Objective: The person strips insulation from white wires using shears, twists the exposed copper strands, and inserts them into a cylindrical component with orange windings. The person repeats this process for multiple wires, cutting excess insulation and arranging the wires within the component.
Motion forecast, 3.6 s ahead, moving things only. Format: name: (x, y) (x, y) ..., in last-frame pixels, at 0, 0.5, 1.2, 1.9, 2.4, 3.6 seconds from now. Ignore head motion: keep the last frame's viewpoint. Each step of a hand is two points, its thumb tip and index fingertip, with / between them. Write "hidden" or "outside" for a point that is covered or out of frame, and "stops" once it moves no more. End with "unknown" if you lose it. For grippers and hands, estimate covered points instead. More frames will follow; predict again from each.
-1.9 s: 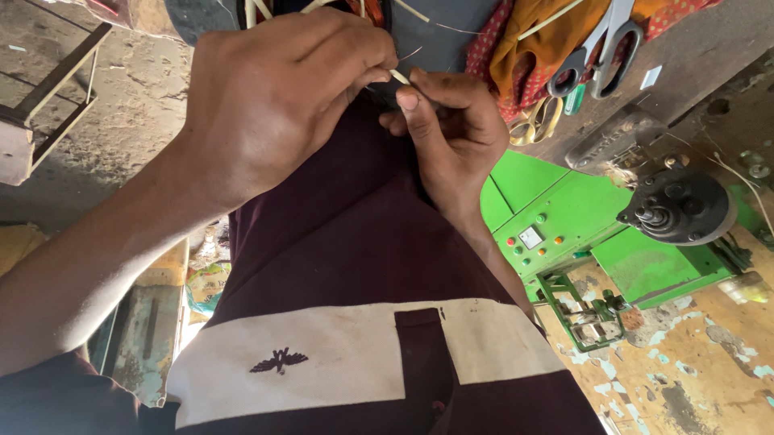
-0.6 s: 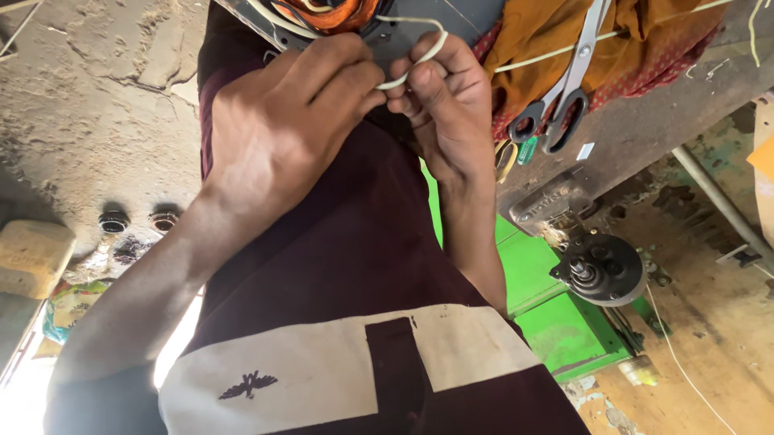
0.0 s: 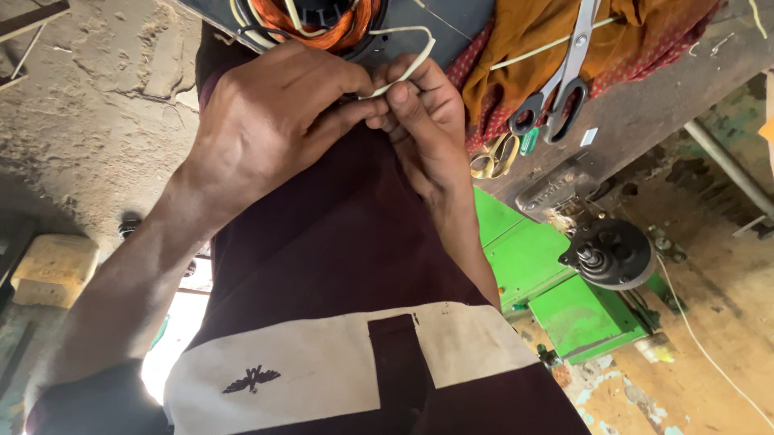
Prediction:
motor stator with orange windings: (317, 14) (317, 14) (317, 14) (360, 28) (372, 19) (346, 45)
short cream insulation sleeve: (409, 73) (401, 74) (415, 51) hidden hidden hidden
left hand: (374, 108)/(362, 83) (372, 114)/(340, 101) (307, 104)/(310, 88) (366, 89)/(356, 66) (375, 75)/(398, 62) (368, 109)/(353, 97)
right hand: (401, 89)/(394, 73) (430, 65)/(403, 62) (392, 132)/(417, 104) (393, 23)/(384, 25) (392, 18)/(384, 16) (383, 45)/(334, 49)

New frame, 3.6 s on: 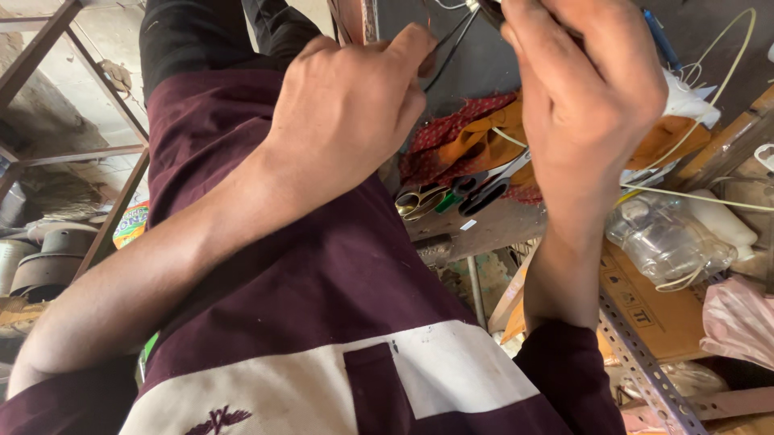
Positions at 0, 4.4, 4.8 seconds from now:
motor stator with orange windings: (491, 6) hidden (526, 13)
left hand: (403, 81)/(405, 56) (424, 15)/(413, 10) (466, 31)/(486, 10)
right hand: (519, 41)/outside (541, 16)/(540, 27) (560, 25)/(559, 11)

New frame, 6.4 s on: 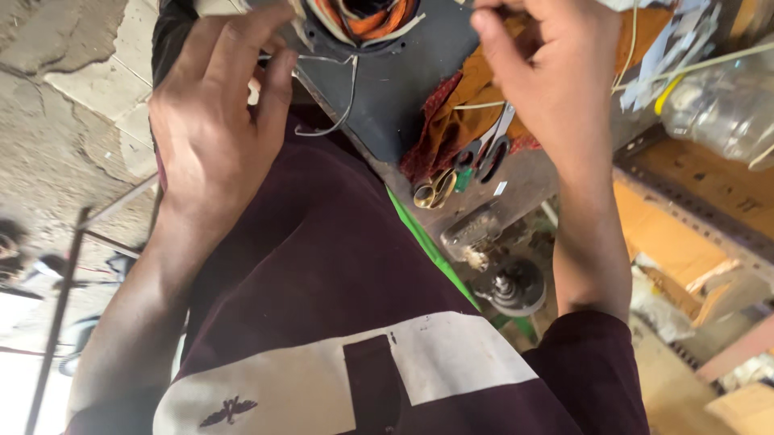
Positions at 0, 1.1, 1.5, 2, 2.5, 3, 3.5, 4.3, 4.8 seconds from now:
black-handled steel scissors: (501, 127) (501, 127) (501, 127) (485, 114) (494, 192) (479, 157) (467, 162) (521, 128) (516, 113)
long cream insulation tubing: (629, 86) (629, 86) (629, 86) (629, 86) (599, 118) (630, 135) (603, 138) (539, 94) (539, 94)
left hand: (278, 68)/(279, 29) (403, 21)/(404, 14) (334, 90)/(345, 65) (451, 104)/(462, 91) (486, 81)/(477, 71) (517, 96)/(496, 86) (506, 110)/(492, 94) (373, 140)/(356, 105) (389, 41)/(386, 43)
right hand: (488, 16)/(486, 7) (382, 131)/(385, 111) (467, 132)/(478, 112) (441, 161)/(488, 134) (466, 247)/(444, 202) (460, 226)/(431, 148) (434, 229)/(427, 153) (466, 167)/(529, 142) (471, 136)/(489, 120)

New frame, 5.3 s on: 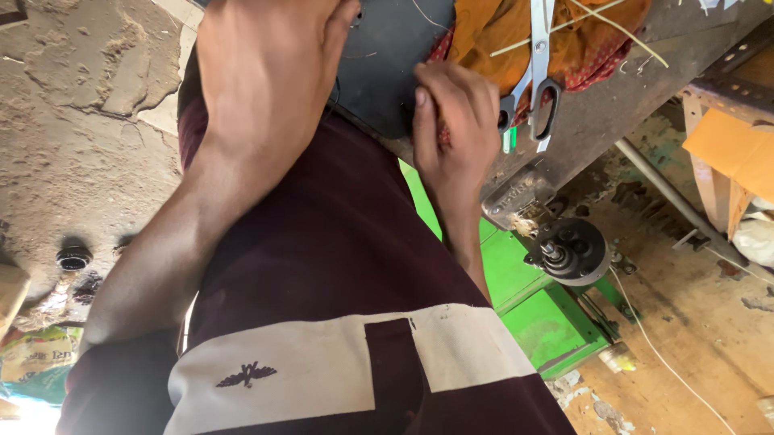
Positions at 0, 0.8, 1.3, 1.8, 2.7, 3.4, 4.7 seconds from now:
short straight cream insulation sleeve: hidden (425, 59) (421, 109) (431, 113) (447, 121) (466, 133) (455, 79)
left hand: (351, 3)/outside (356, 37)/outside (360, 43)/(364, 3) (371, 63)/(383, 31) (374, 60)/(362, 35) (373, 75)/(366, 48) (372, 78)/(374, 55)
right hand: (416, 92)/(419, 71) (393, 50)/(415, 14) (389, 64)/(403, 49) (473, 73)/(467, 89) (415, 92)/(443, 68) (420, 102)/(442, 96) (431, 83)/(417, 124)

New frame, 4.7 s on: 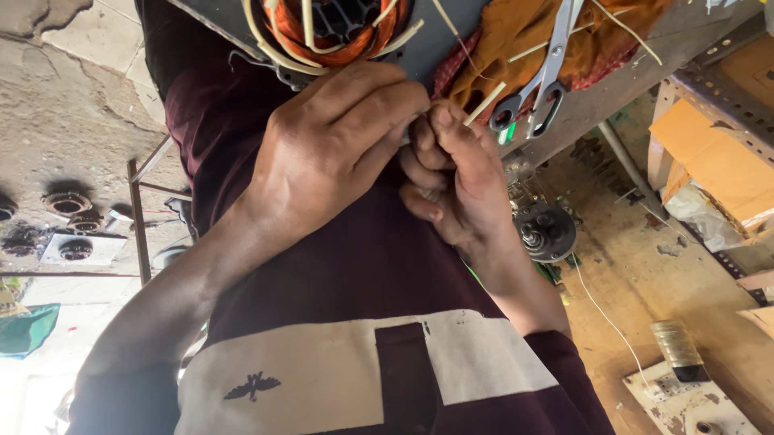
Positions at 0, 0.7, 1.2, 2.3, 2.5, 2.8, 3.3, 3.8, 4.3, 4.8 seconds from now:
short straight cream insulation sleeve: (483, 106) (499, 134) (449, 196) (489, 137) (493, 158) (482, 178) (500, 137) (501, 122) (501, 122) (491, 117)
left hand: (401, 111)/(411, 96) (401, 102)/(406, 87) (403, 107)/(404, 93) (413, 104)/(393, 86) (411, 107)/(398, 89) (413, 109)/(404, 86) (415, 113)/(402, 90) (421, 107)/(401, 89) (422, 108)/(411, 86) (408, 109)/(422, 83)
right hand: (458, 109)/(437, 147) (438, 109)/(431, 110) (415, 113)/(447, 102) (470, 124)/(471, 93) (445, 105)/(471, 89) (430, 112)/(446, 102) (477, 137)/(465, 119) (472, 123)/(481, 107) (471, 122)/(480, 108) (454, 122)/(463, 107)

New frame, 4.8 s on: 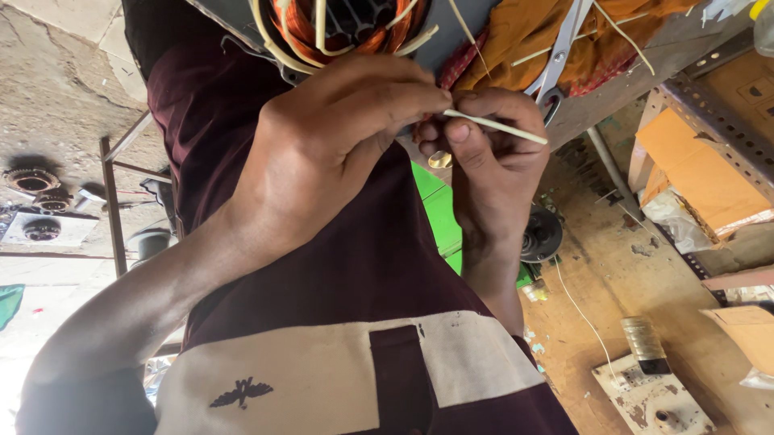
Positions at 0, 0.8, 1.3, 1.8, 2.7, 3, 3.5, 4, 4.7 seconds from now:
short straight cream insulation sleeve: (496, 126) (482, 132) (464, 120) (451, 120) (431, 125) (453, 129) (442, 114) (430, 114) (425, 118)
left hand: (416, 116)/(434, 92) (416, 109)/(421, 80) (384, 102)/(400, 62) (350, 89)/(366, 51) (347, 89)/(364, 54) (355, 85)/(372, 56) (349, 87)/(362, 57) (347, 81)/(361, 53) (349, 76)/(361, 51)
right hand: (459, 129)/(468, 114) (443, 127)/(455, 106) (424, 114)/(432, 93) (415, 114)/(425, 96) (408, 96)/(410, 88) (423, 108)/(437, 95) (412, 100)/(418, 79) (429, 127)/(455, 107) (466, 166)/(509, 166)

